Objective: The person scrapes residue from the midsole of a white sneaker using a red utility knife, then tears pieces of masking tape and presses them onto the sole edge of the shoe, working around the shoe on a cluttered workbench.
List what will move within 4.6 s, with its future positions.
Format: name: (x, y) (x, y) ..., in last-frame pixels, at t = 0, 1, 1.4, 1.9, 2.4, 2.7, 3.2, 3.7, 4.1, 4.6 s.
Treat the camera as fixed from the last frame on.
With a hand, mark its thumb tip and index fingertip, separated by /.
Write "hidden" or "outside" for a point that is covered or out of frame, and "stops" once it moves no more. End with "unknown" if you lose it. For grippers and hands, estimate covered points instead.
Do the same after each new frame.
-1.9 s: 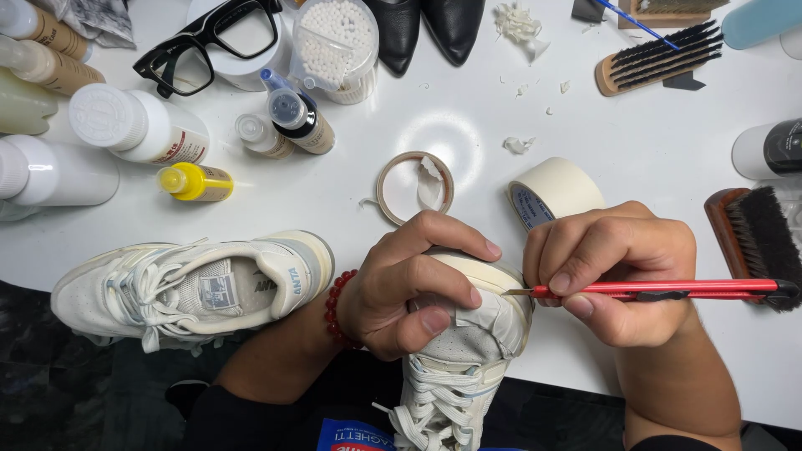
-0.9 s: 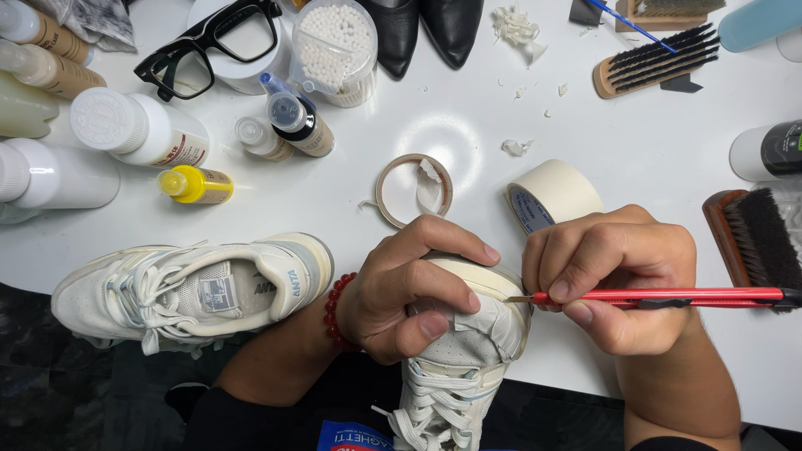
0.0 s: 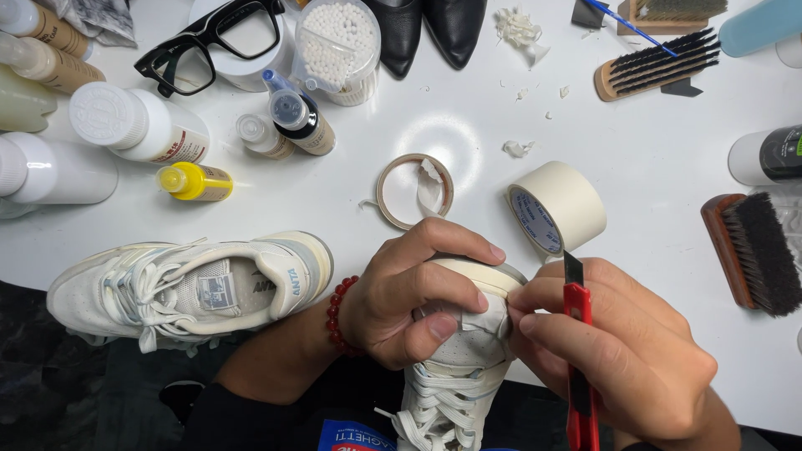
white sneaker with masking tape: (459, 353) (462, 346) (467, 347) (468, 365) (470, 374) (467, 373) (468, 385) (452, 423) stops
red utility knife: (580, 363) (582, 345) (603, 346) (664, 328) (671, 220) (585, 215) (744, 278) (717, 394) (718, 439) outside
left hand: (450, 314)/(477, 298) (464, 312)/(489, 294) (458, 313)/(483, 297) (455, 321)/(467, 285) (443, 321)/(455, 282) (442, 318)/(451, 278) (446, 331)/(520, 273) (413, 367)/(531, 295) (453, 365)/(543, 302) (462, 342)/(546, 309)
right hand: (499, 318)/(529, 303) (503, 317)/(540, 295) (518, 333)/(563, 310) (562, 293)/(606, 273) (621, 192)/(620, 186) (544, 172)/(574, 179) (760, 263)/(608, 243) (616, 369)/(598, 342) (600, 426)/(600, 395) (581, 444)/(592, 409)

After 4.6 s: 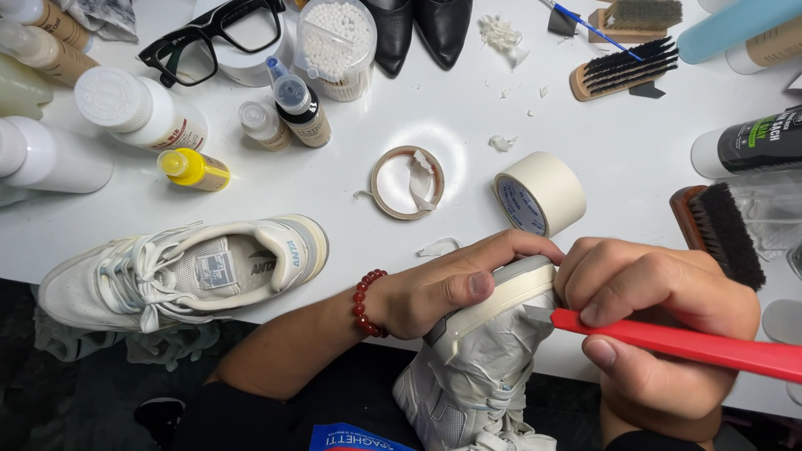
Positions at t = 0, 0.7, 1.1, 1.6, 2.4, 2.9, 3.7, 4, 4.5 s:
white sneaker with masking tape: (476, 361) (436, 351) (444, 326) (442, 323) (437, 330) (435, 330) (433, 330) (432, 329) (424, 328)
red utility knife: (677, 342) (664, 239) (654, 225) (651, 245) (648, 261) (645, 259) (646, 263) (652, 245) (567, 324)
left hand: (484, 276)/(550, 260) (510, 261)/(531, 247) (503, 241)/(532, 239) (499, 245)/(535, 239) (495, 251)/(530, 246) (494, 248)/(528, 245) (491, 244)/(525, 241) (489, 243)/(523, 241) (502, 236)/(510, 237)
right hand: (595, 352)/(602, 321) (599, 250)/(579, 241) (565, 258)/(579, 246) (565, 269)/(579, 259) (559, 275)/(578, 267) (561, 280)/(577, 267) (555, 270)/(570, 264) (560, 240)/(572, 233) (514, 285)/(514, 255)

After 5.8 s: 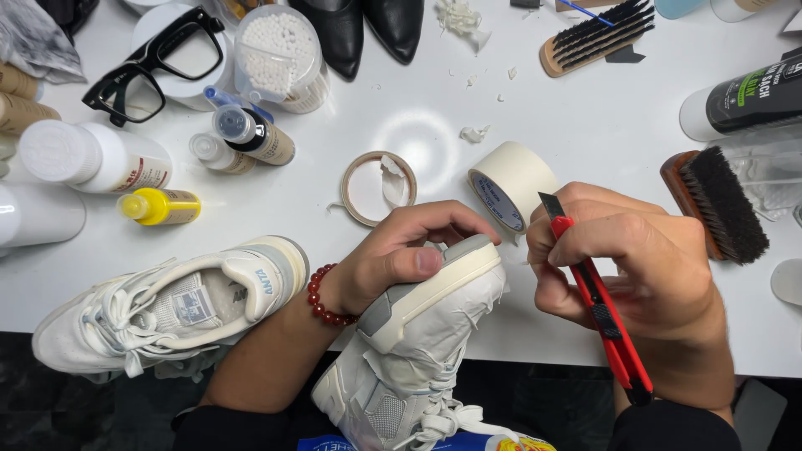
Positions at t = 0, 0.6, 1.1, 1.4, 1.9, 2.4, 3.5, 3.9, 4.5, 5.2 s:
white sneaker with masking tape: (416, 348) (386, 359) (396, 357) (402, 353) (400, 357) (410, 361) (410, 365) (408, 364) (392, 364) (386, 362)
red utility knife: (599, 304) (606, 263) (564, 277) (638, 306) (596, 339) (613, 348) (602, 357) (592, 355) (532, 373) (536, 373)
left hand: (429, 258)/(492, 243) (426, 218)/(462, 210) (429, 201)/(442, 214) (418, 179)/(425, 212) (446, 202)/(454, 205) (437, 240)/(487, 264) (422, 325)/(491, 250) (421, 320)/(497, 252) (425, 302)/(488, 247) (422, 310)/(490, 257)
right hand: (518, 272)/(559, 244) (523, 245)/(556, 209) (489, 237)/(530, 208) (509, 277)/(517, 247) (472, 318)/(496, 291) (500, 303)/(519, 278) (494, 324)/(522, 296) (485, 309)/(513, 284) (486, 315)/(461, 283) (484, 330)/(472, 300)

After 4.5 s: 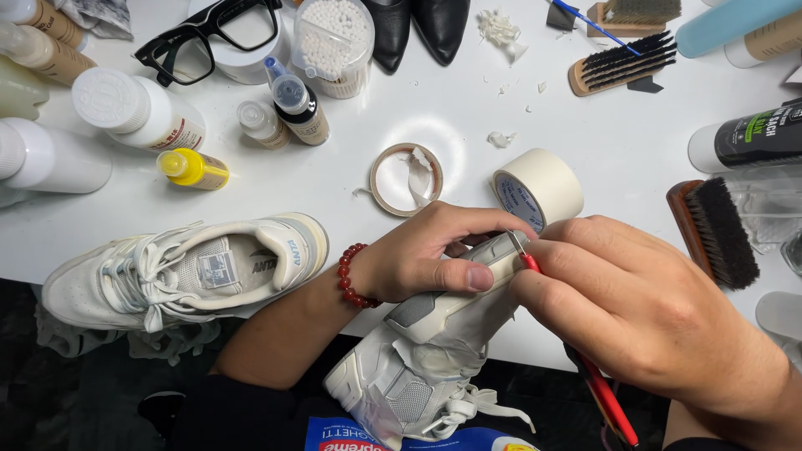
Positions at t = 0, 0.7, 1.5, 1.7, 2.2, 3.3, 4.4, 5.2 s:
red utility knife: (586, 361) (602, 357) (607, 343) (595, 348) (572, 343) (621, 344) (674, 353) (707, 358)
thin strip of masking tape: hidden hidden hidden hidden hidden (531, 283) (542, 299) (550, 297)
left hand: (480, 283)/(528, 243) (478, 291)/(531, 252) (466, 291)/(525, 258) (468, 292)/(527, 255) (475, 285)/(525, 251) (450, 290)/(519, 264) (418, 296)/(517, 272) (401, 289)/(510, 267)
right hand: (537, 303)/(521, 268) (541, 315)/(543, 282) (529, 293)/(543, 275) (536, 319)/(530, 285) (524, 301)/(504, 269) (526, 300)/(555, 273) (552, 305)/(614, 300) (573, 295)/(640, 293)

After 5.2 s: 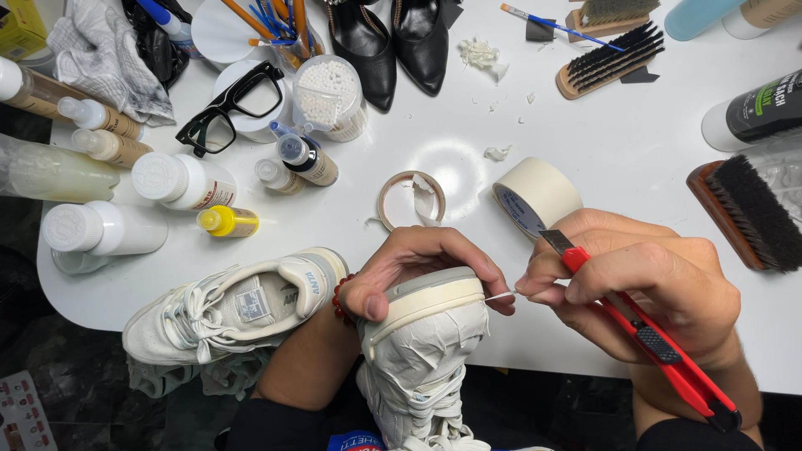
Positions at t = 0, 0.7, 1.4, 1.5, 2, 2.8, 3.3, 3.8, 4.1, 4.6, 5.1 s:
white sneaker with masking tape: (421, 358) (421, 369) (402, 369) (402, 370) (404, 371) (401, 377) (404, 375) (402, 375) (391, 385) (411, 363) (415, 358)
red utility knife: (644, 333) (630, 286) (584, 326) (552, 368) (528, 359) (482, 379) (498, 370) (505, 381) (478, 398) (493, 349) (490, 327)
thin strip of masking tape: (500, 296) (466, 269) (442, 249) (444, 255) (453, 265) (452, 255) (452, 255) (446, 252) (449, 248) hidden hidden
left hand: (373, 304)/(483, 275) (378, 272)/(482, 267) (424, 228)/(434, 262) (426, 230)/(433, 265) (437, 246)/(439, 276) (440, 240)/(444, 268) (438, 240)/(447, 268) (432, 237)/(436, 267) (438, 232)/(440, 261) (444, 206)/(447, 232) (442, 198)/(448, 221)
right hand: (526, 292)/(570, 280) (547, 235)/(569, 224) (499, 284)/(542, 260) (472, 345)/(504, 325) (462, 361)/(499, 335) (418, 357)/(457, 354) (424, 368)/(469, 336) (429, 362)/(480, 338) (403, 369)/(452, 364) (420, 314)/(456, 291) (417, 297)/(456, 275)

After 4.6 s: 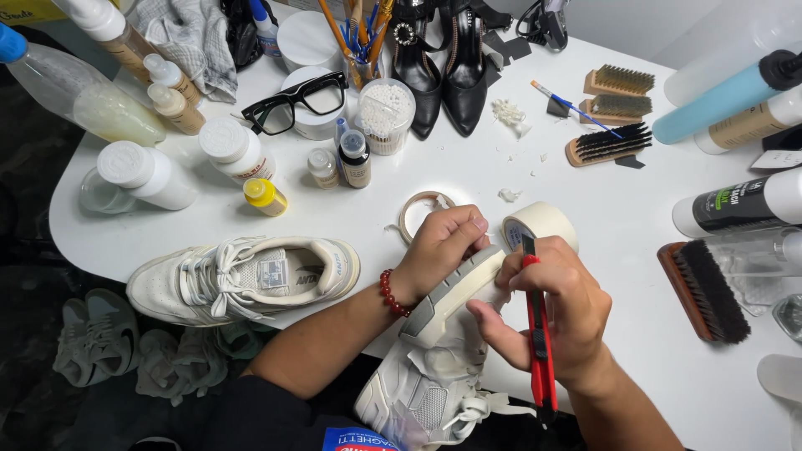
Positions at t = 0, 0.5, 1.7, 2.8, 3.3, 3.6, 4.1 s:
white sneaker with masking tape: (439, 351) (437, 350) (454, 326) (477, 301) (473, 300) stops
red utility knife: (538, 332) (532, 317) (535, 309) (538, 310) (542, 303) (529, 309) (529, 314)
left hand: (482, 223)/(478, 247) (478, 218)/(476, 240) (469, 210)/(465, 234) (473, 208)/(475, 229) stops
right hand: (469, 298)/(517, 276) (462, 287)/(512, 267) (485, 297)/(522, 267) (488, 305)/(534, 276) (493, 297)/(542, 269) (483, 306)/(525, 273) (482, 313)/(530, 274)

